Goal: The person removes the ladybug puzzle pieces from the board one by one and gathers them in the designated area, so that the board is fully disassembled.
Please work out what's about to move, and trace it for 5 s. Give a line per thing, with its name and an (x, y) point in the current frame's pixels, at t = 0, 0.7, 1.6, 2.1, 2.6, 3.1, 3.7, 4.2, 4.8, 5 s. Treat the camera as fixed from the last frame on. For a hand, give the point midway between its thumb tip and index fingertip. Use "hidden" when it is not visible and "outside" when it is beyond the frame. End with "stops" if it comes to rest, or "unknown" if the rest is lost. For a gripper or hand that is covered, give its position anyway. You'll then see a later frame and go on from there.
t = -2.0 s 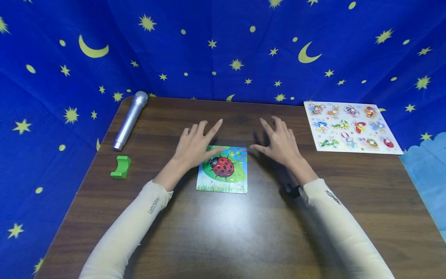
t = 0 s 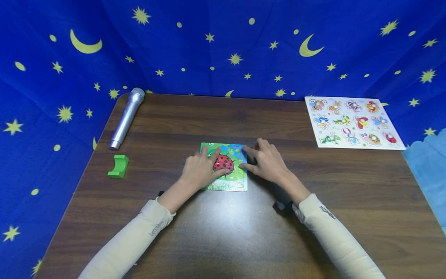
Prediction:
blue and green corner puzzle piece: (238, 153) (238, 153) (239, 152) (239, 152) (239, 152) (251, 153) (275, 155) (294, 158) (314, 160) (316, 161)
right hand: (240, 157) (238, 157) (238, 155) (239, 157) (239, 158) (252, 155) (278, 157) (296, 160) (315, 163) (317, 163)

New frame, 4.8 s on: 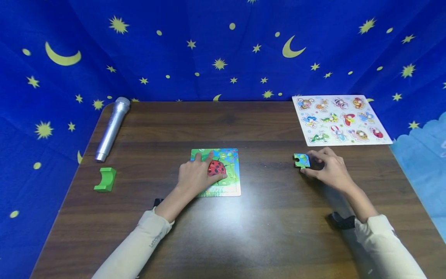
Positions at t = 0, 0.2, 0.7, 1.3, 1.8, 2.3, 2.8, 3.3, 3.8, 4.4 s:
left hand: (218, 164) (218, 164) (215, 162) (201, 163) (202, 164) stops
right hand: (304, 162) (306, 163) (305, 162) (280, 163) (242, 162) (217, 161) (217, 160) (216, 160) (215, 159) (213, 164)

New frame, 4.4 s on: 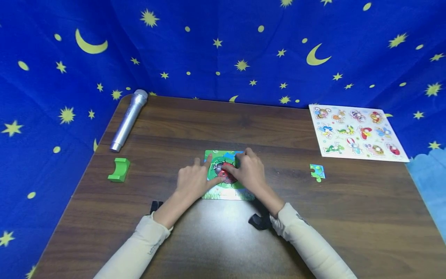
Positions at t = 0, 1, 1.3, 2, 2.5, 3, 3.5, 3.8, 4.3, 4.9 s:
blue, green and red edge puzzle piece: (229, 158) (248, 158) (269, 160) (288, 165) stops
left hand: (217, 167) (217, 167) (217, 166) (217, 166) (217, 166) (208, 164) stops
right hand: (227, 165) (248, 159) (269, 161) (289, 165) (288, 164) (259, 159) (218, 164) stops

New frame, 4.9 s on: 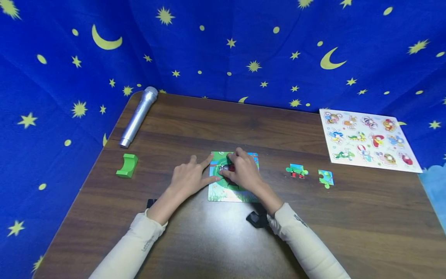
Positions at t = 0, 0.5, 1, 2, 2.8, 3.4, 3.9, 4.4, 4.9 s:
green corner puzzle piece with ladybug eyes: (220, 159) (222, 158) (223, 159) (270, 166) stops
left hand: (215, 166) (215, 166) (215, 166) (216, 166) (216, 166) (232, 180) stops
right hand: (222, 164) (222, 166) (226, 163) (271, 167) (265, 170) (249, 180) stops

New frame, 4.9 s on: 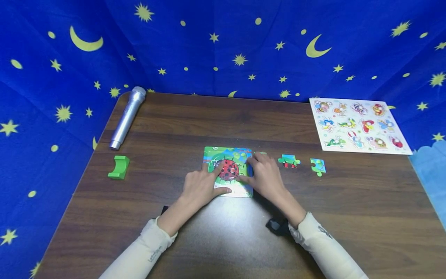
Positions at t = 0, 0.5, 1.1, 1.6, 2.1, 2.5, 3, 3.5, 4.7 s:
light green puzzle piece with red tab: (242, 170) (240, 170) (241, 170) (241, 170) (239, 169) (256, 170) (296, 179) (318, 185) (321, 188)
left hand: (226, 177) (226, 176) (226, 176) (226, 176) (226, 176) (226, 176) (226, 176) (226, 176) (214, 174)
right hand: (240, 173) (240, 173) (240, 174) (239, 172) (240, 173) (255, 170) (296, 179) (319, 186) (253, 174)

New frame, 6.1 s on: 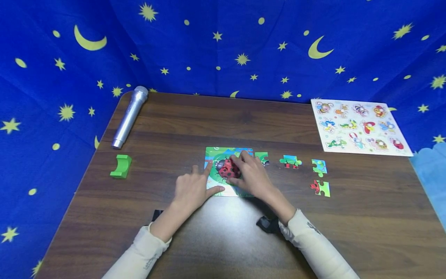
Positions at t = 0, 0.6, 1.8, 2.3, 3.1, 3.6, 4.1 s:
red puzzle piece with black spots: (229, 170) (232, 170) (292, 182) stops
right hand: (226, 170) (229, 173) (288, 182) (291, 182) (244, 181) (217, 173) (216, 172)

